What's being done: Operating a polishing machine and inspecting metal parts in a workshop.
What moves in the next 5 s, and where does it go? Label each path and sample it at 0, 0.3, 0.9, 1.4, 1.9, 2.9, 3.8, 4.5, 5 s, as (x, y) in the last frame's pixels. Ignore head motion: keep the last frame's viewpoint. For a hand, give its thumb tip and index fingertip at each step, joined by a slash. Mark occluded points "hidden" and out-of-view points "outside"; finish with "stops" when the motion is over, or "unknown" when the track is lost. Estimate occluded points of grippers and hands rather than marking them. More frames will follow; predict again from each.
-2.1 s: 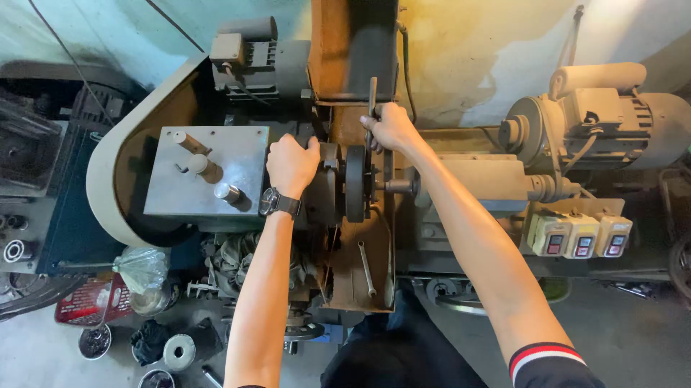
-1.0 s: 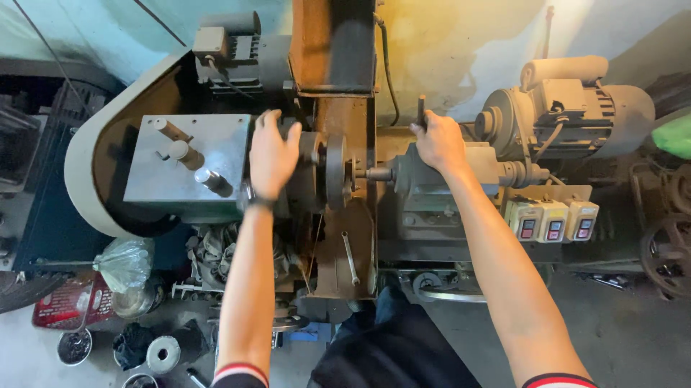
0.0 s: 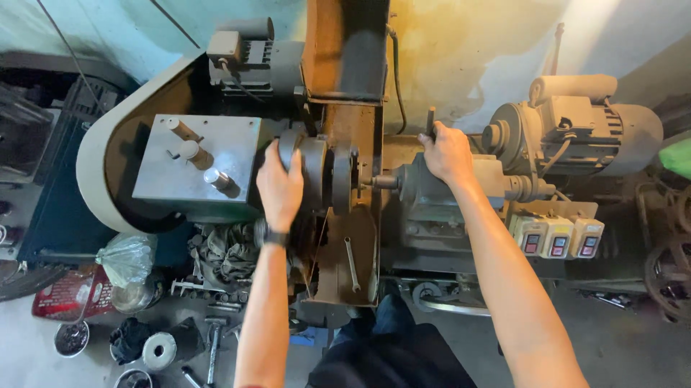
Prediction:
short metal rod: (431, 125) (458, 136) (278, 323) (415, 228) (425, 124) (420, 128) (408, 211) (399, 212) (394, 213)
silver wrench: (352, 264) (352, 264) (352, 264) (352, 264) (352, 264) (352, 264) (352, 264) (356, 247) (371, 233)
round metal chuck with workpiece: (310, 174) (295, 174) (295, 174) (295, 174) (315, 158) stops
small chrome handwheel: (262, 324) (262, 324) (234, 319) (273, 315) stops
left hand: (301, 152)/(281, 142) (293, 260)/(287, 249) (230, 310)/(196, 319) (245, 293)/(222, 291) (302, 117)/(282, 121) (291, 154)/(271, 134) (292, 179)/(269, 156) (304, 119)/(287, 124) (298, 121)/(280, 118)
right hand: (420, 136)/(430, 133) (446, 131)/(450, 131) (271, 327)/(269, 320) (396, 219)/(395, 212) (417, 128)/(423, 124) (411, 132)/(419, 130) (419, 218)/(415, 218) (344, 233)/(353, 230) (378, 213)/(378, 207)

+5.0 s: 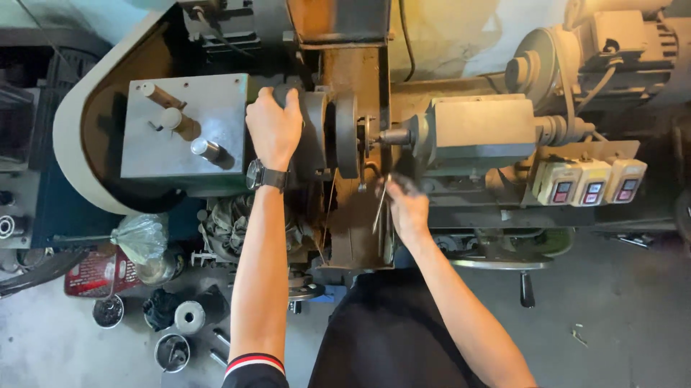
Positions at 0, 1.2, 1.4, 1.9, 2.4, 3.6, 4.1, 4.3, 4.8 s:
short metal rod: (404, 184) (394, 153) (392, 147) hidden hidden hidden (372, 191) (381, 203) (420, 98)
silver wrench: (380, 205) (372, 155) (373, 155) (371, 146) (371, 131) (389, 143) (367, 193) (374, 179) (374, 179)
round metal chuck with workpiece: (313, 134) (308, 105) (303, 97) (317, 116) (317, 111) (332, 126) (313, 111) (303, 119) (309, 113)
left hand: (293, 92)/(272, 90) (291, 95)/(268, 78) (289, 130)/(261, 111) (301, 76)/(277, 69) (296, 76)/(275, 68) (311, 87)/(289, 84) (293, 101)/(274, 86) (291, 171)/(264, 157) (296, 75)/(277, 74)
right hand: (387, 185)/(386, 179) (373, 143)/(373, 136) (374, 141)/(374, 135) (372, 143)/(371, 134) (372, 140)/(370, 133) (378, 153)/(377, 146) (362, 190)/(365, 177) (371, 197)/(368, 188) (413, 91)/(415, 84)

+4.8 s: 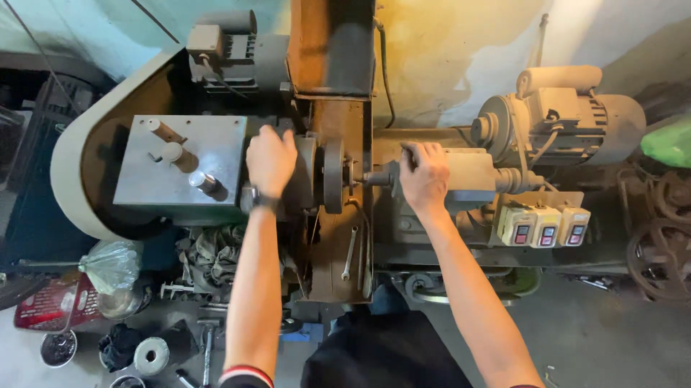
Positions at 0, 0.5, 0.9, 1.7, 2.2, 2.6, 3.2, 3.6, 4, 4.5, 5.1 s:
short metal rod: (411, 157) (431, 162) (460, 165) (338, 337) (281, 385) (252, 375) (253, 382) (254, 362) (263, 355) (259, 353) (273, 358)
round metal chuck with workpiece: (304, 172) (348, 147) (348, 147) hidden hidden hidden hidden hidden hidden hidden hidden
curved green hinged guard cover: (333, 47) (333, 47) outside (270, 226) stops
small chrome handwheel: (283, 327) (283, 327) (283, 327) (283, 327) (283, 327) (283, 327) (162, 373) (134, 372) (197, 355) (133, 353) (217, 347)
left hand: (295, 135)/(276, 134) (314, 170)/(274, 149) outside (246, 283)/(187, 252) (246, 309)/(213, 298) (222, 355)/(196, 346) (266, 374)/(260, 366) (256, 383)/(252, 382) (263, 364)/(263, 359) (208, 344)/(187, 347) (228, 332)/(218, 338)
right hand: (405, 151)/(406, 145) (425, 154)/(431, 148) (456, 152)/(459, 147) (326, 337)/(322, 331) outside/(260, 381) (244, 385)/(246, 369) outside/(245, 377) (246, 373)/(248, 360) (254, 364)/(256, 351) (250, 361)/(252, 349) (263, 368)/(267, 353)

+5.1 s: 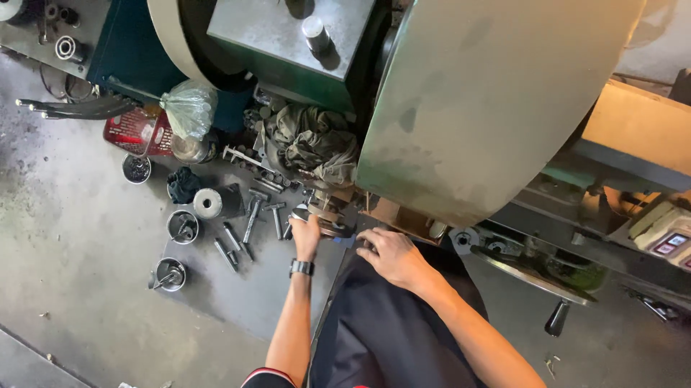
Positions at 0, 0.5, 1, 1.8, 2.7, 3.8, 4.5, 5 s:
short metal rod: (367, 246) (368, 247) (387, 256) hidden hidden hidden hidden hidden
small chrome handwheel: (322, 224) (326, 229) (314, 235) (314, 235) (314, 235) (308, 224) (307, 230) (313, 231)
left hand: (311, 211)/(301, 213) (306, 212)/(311, 215) (284, 205)/(292, 226) (578, 169)/(581, 143) (587, 160)/(592, 128) (294, 209)/(280, 215) (293, 215)/(280, 222) (293, 216)/(281, 223)
right hand: (358, 252)/(360, 240) (362, 253)/(364, 242) (380, 264)/(381, 252) (608, 177)/(678, 160) (678, 163)/outside (362, 272)/(354, 242) (363, 275)/(355, 246) (369, 272)/(360, 247)

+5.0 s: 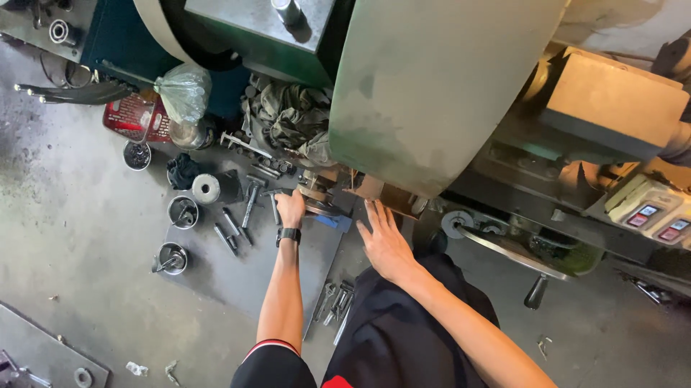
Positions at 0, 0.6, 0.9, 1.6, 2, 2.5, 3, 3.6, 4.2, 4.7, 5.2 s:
large handwheel with black handle: (515, 253) (515, 253) (515, 253) (515, 253) (515, 253) (515, 253) (515, 253) (515, 253) (515, 253) (515, 253) (547, 240)
left hand: (295, 190)/(284, 197) (293, 193)/(285, 197) (291, 196)/(282, 197) (290, 194)/(282, 200) (291, 191)/(290, 199) (291, 192)/(292, 201) (293, 189)/(296, 198) (297, 186)/(302, 193) (299, 186)/(302, 194) (299, 203)/(284, 217) (574, 277)/(573, 252)
right hand: (368, 247)/(360, 222) (370, 249)/(359, 223) (369, 248)/(360, 223) (370, 245)/(359, 221) (369, 245)/(359, 220) (369, 245)/(361, 220) (371, 243)/(362, 218) (374, 239)/(366, 216) (376, 241)/(368, 217) (465, 241)/(479, 214) (584, 265)/(626, 250)

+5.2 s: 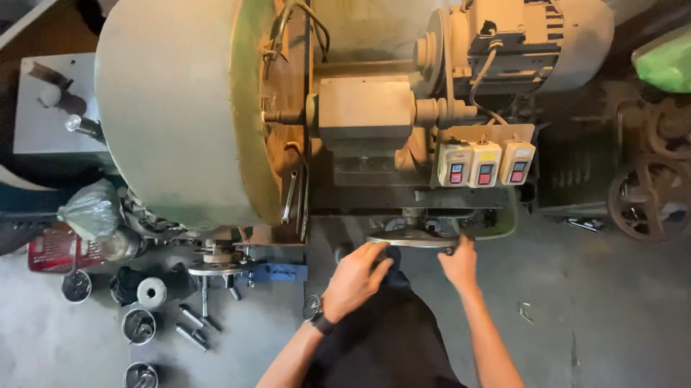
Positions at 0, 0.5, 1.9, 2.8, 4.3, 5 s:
large handwheel with black handle: (412, 240) (430, 228) (420, 236) (401, 235) (407, 239) (402, 236)
left hand: (389, 262)/(385, 243) (419, 215)/(420, 190) (399, 174)/(392, 123) (392, 169)/(388, 120) (393, 170)/(386, 121) (390, 171)/(378, 122)
right hand: (442, 252)/(463, 229) (457, 243)/(463, 255) (397, 254)/(398, 262) (434, 249)/(440, 261) (373, 252)/(374, 260) (433, 247)/(436, 254)

